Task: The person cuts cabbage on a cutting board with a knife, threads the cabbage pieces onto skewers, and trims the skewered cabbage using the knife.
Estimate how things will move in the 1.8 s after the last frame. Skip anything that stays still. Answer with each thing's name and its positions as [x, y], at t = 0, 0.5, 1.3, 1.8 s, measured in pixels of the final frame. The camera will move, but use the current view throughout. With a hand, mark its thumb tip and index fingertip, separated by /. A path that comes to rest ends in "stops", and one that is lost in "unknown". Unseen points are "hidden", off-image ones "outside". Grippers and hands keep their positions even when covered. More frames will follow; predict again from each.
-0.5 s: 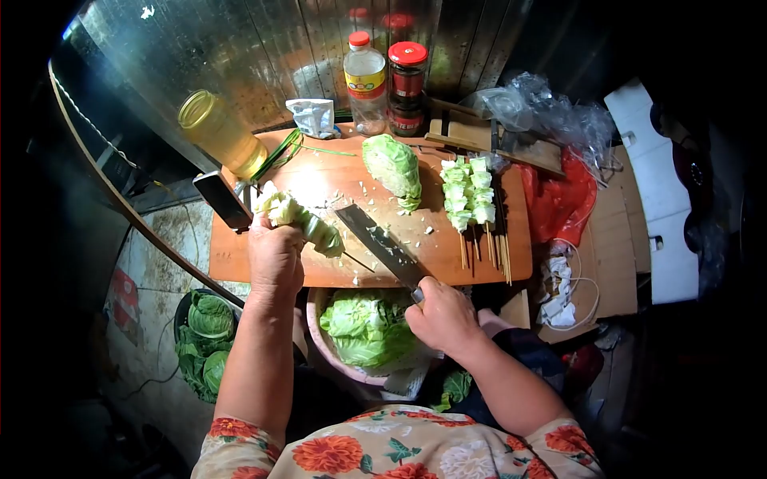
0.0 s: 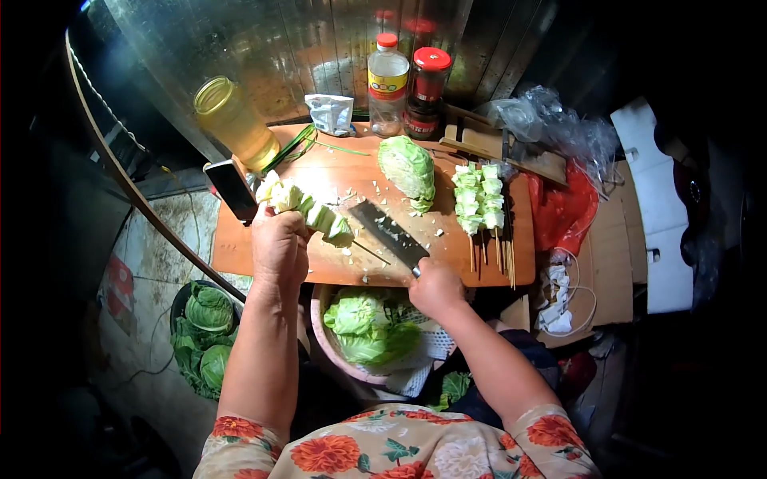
cleaver with wooden handle: [393, 238] [382, 291] [423, 245] [423, 245]
skewer of cabbage pieces: [310, 212] [321, 212] [390, 226] [488, 196]
left hand: [304, 219]/[296, 187] [311, 218]/[304, 185] [387, 241]/[385, 202] [418, 251]/[413, 208]
right hand: [422, 280]/[426, 274] [431, 317]/[429, 307] [423, 291]/[416, 281] [488, 242]/[486, 243]

